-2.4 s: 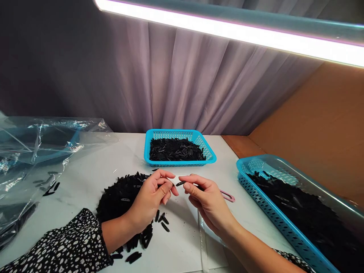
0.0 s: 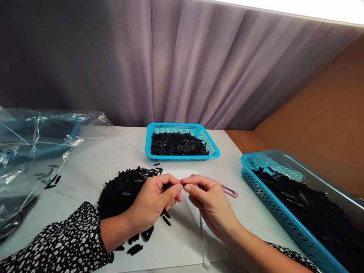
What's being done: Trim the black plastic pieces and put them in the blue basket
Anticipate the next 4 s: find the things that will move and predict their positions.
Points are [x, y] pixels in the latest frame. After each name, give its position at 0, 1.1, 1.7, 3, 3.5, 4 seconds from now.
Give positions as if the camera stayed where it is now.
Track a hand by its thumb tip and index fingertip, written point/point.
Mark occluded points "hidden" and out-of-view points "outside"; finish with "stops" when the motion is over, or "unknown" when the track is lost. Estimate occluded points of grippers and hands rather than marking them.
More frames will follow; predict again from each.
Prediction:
small black plastic piece: [184, 185] [183, 191] [184, 194] [174, 182] [179, 180] [181, 178]
small bunch of black plastic pieces: [166, 187] hidden hidden [167, 179] [166, 176] [169, 175]
left hand: [187, 184]/[181, 195] [188, 192]/[180, 196] [189, 193]/[185, 202] [175, 180]/[180, 161] [173, 171]/[176, 164] [175, 171]/[173, 175]
right hand: [182, 184]/[181, 184] [181, 188]/[179, 189] [183, 189]/[179, 192] [184, 173]/[182, 185] [182, 178]/[184, 186] [185, 179]/[183, 179]

